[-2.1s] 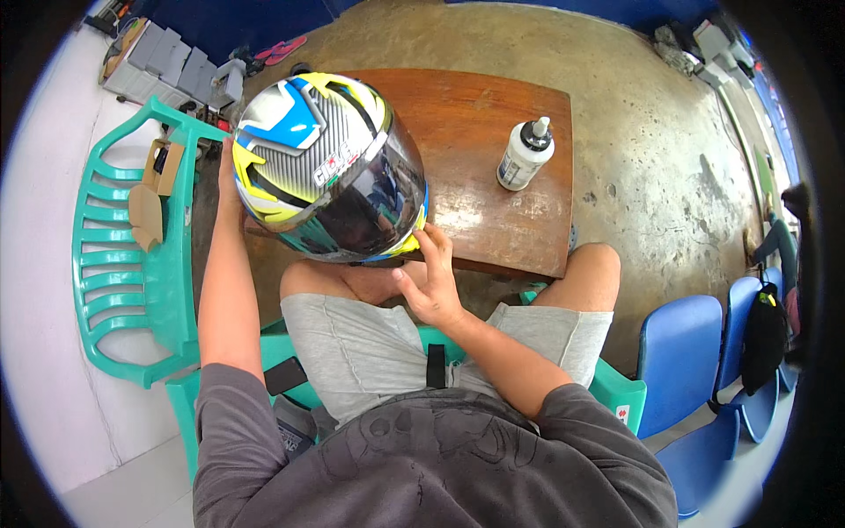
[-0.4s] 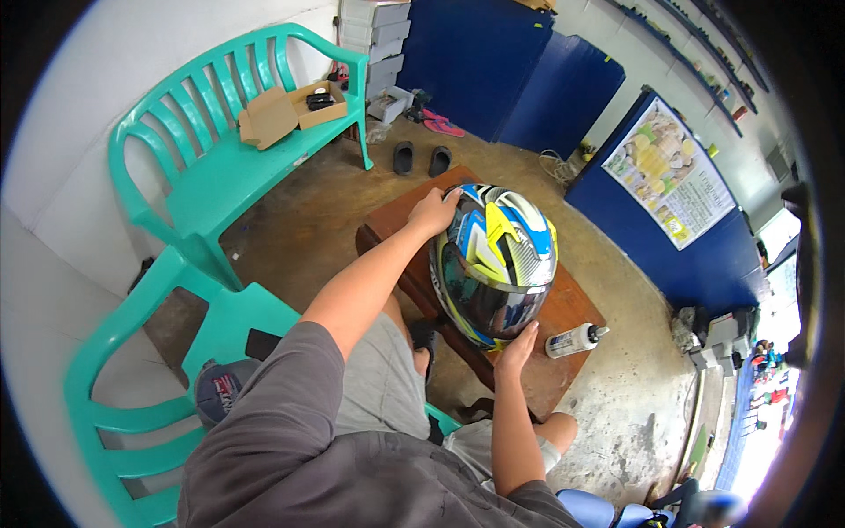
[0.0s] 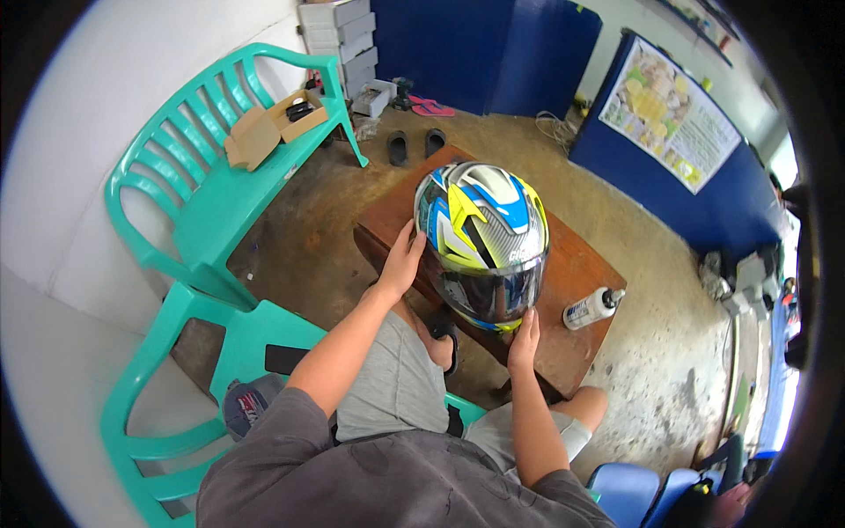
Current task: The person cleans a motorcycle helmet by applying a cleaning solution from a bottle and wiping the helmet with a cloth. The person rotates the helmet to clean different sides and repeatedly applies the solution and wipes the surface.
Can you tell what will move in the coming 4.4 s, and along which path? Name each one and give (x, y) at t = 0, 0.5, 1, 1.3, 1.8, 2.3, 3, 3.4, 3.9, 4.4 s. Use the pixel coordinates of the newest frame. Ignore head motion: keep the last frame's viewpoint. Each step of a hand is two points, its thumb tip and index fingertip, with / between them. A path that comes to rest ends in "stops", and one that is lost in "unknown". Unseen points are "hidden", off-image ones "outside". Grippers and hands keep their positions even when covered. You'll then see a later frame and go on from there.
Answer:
blue, yellow and white motorcycle helmet: (482, 246) (470, 244) (465, 244) (470, 242) (468, 241) (473, 242) (492, 248) stops
left hand: (425, 232)/(414, 221) (395, 341)/(395, 309) (405, 338)/(400, 314) (401, 337)/(397, 315) (401, 336)/(398, 316) (401, 321)/(398, 298) (488, 238)/(488, 180) (491, 229)/(488, 179) (484, 189)/(480, 170) (480, 209)/(475, 170)
right hand: (531, 311)/(519, 302) (512, 325)/(510, 310) (500, 328)/(507, 309) (500, 325)/(508, 309) (494, 317)/(506, 309) (503, 313)/(502, 322) (512, 313)/(506, 322) (524, 307)/(516, 315) (544, 255)/(538, 264) (534, 281)/(546, 255)

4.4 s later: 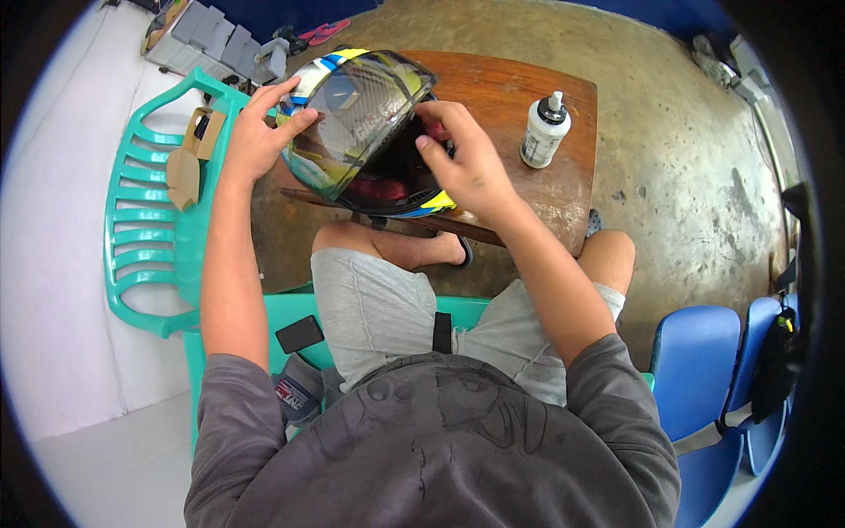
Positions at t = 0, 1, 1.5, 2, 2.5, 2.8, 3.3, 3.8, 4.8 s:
white squeeze bottle with black cap: (544, 131) (544, 131) (544, 131) (544, 131) (544, 131) (544, 131) (544, 131) (544, 131) (431, 22)
left hand: (315, 114)/(297, 82) (297, 114)/(285, 83) (295, 114)/(283, 83) (295, 107)/(287, 84) (354, 158)/(293, 74) (354, 150)/(294, 77) (352, 148)/(299, 77) (337, 204)/(278, 183) (384, 220)/(344, 196)
right hand: (415, 145)/(420, 107) (409, 143)/(423, 90) (437, 143)/(446, 113) (456, 141)/(452, 125) (445, 156)/(464, 131) (453, 165)/(463, 146) (459, 174)/(465, 153) (493, 205)/(510, 186) (521, 28)/outside

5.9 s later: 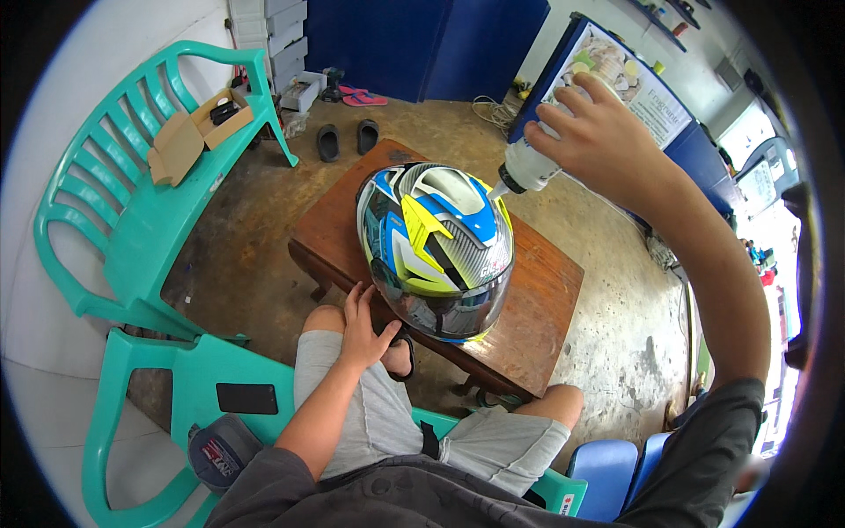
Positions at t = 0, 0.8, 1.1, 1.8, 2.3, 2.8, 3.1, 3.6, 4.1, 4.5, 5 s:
white squeeze bottle with black cap: (541, 152) (515, 150) (502, 126) (500, 135) (538, 179) (520, 163) (497, 132) (471, 119) (540, 168) (578, 217) (578, 266)
right hand: (564, 149)/(535, 125) (549, 135)/(513, 117) (527, 115)/(502, 99) (526, 138)/(502, 113) (552, 178)/(545, 160) (532, 160)/(523, 147) (518, 134)/(498, 114) (487, 129)/(465, 112) (554, 174)/(550, 163) (577, 224)/(578, 212) (568, 291)/(577, 257)

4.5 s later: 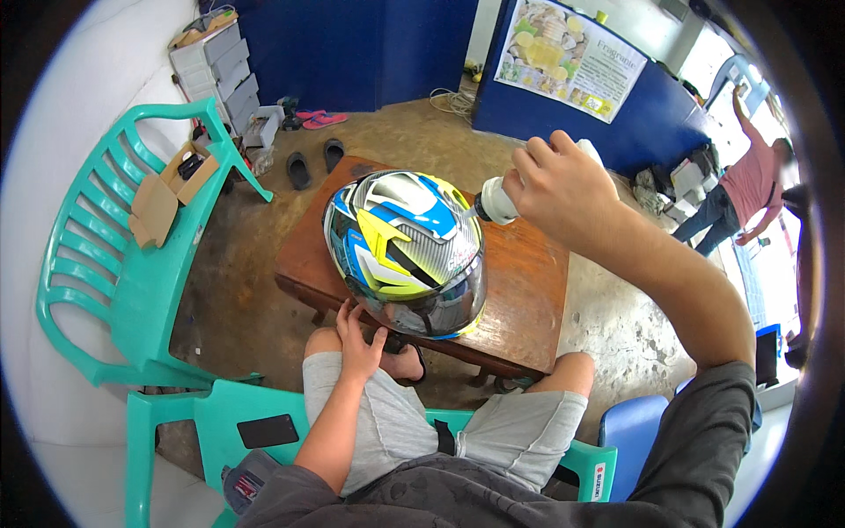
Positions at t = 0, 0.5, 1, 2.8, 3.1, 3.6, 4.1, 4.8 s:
white squeeze bottle with black cap: (518, 190) (544, 237) (555, 259) (546, 252) stops
gray microfiber cloth: hidden hidden hidden (174, 458) (212, 420) (152, 430) (344, 459) (572, 356)
left hand: (387, 328)/(360, 304) (383, 329)/(355, 306) (338, 401)/(317, 383) (88, 480)/(101, 413) (108, 433)/(87, 387) (125, 424)/(117, 395) (318, 467)/(313, 449) (439, 439)/(432, 386)
right hand: (534, 195)/(532, 182) (547, 263)/(547, 227) (547, 252)/(556, 240) (553, 289)/(554, 300) (521, 312)/(534, 326) (479, 358)/(495, 366) (453, 418)/(449, 398) (605, 400)/(609, 365)

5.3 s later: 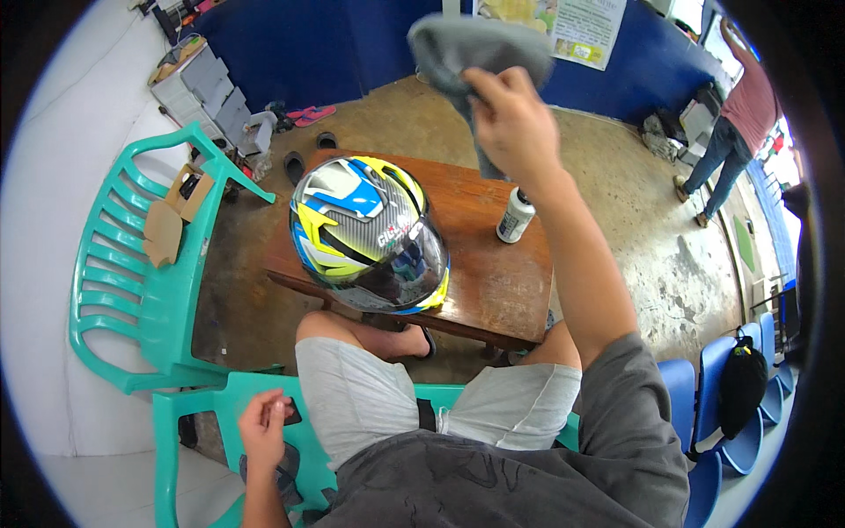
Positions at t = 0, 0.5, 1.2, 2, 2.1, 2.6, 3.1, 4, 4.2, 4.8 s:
gray microfiber cloth: (475, 63) (454, 198) stops
gray microfiber cloth: hidden hidden hidden outside outside (223, 489) (286, 438) (335, 411) (334, 415) (352, 392)
left hand: (281, 408)/(280, 397) (332, 499)/(326, 495) (325, 458)/(313, 445) outside outside (132, 518)/(157, 484) (220, 487)/(223, 473) (291, 414)/(312, 414) (292, 415)/(306, 404) (317, 395)/(314, 375)
right hand: (483, 112)/(477, 86) (452, 214)/(454, 194) (437, 314)/(437, 310) (436, 328)/(434, 332) (434, 328)/(432, 331) (394, 419)/(370, 380) (383, 362)/(362, 367) (382, 372)/(365, 378) (378, 398)/(365, 392) (407, 400)/(387, 359)

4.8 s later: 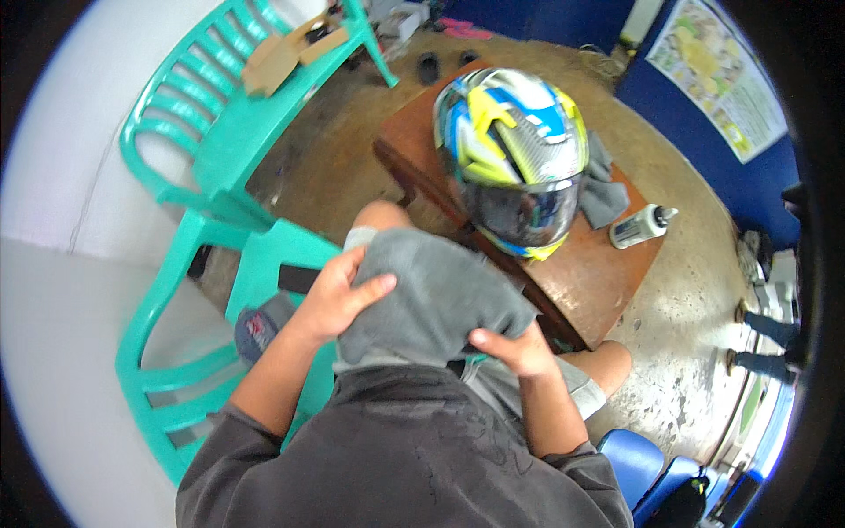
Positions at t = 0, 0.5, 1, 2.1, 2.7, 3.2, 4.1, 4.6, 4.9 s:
blue, yellow and white motorcycle helmet: (511, 162) (511, 162) (506, 154) (506, 159) (503, 158) (506, 161) (476, 178) (373, 278) (379, 273)
gray microfiber cloth: (430, 297) (589, 322) (600, 178) (582, 158) (564, 161) (583, 161) (570, 174) (467, 279) (475, 271)
left hand: (394, 282)/(394, 260) (464, 308)/(480, 260) (479, 42)/(492, 52) (480, 48)/(481, 43) (478, 52)/(485, 52) (478, 53)/(487, 57) (408, 166)/(452, 169) (319, 291)/(351, 288) (262, 226)/(276, 220)
right hand: (489, 334)/(480, 282) (617, 327)/(608, 301) (581, 183)/(585, 164) (540, 199)/(551, 163) (509, 205)/(527, 165) (549, 194)/(557, 164) (547, 218)/(553, 165) (456, 340)/(444, 268) (467, 333)/(455, 279)

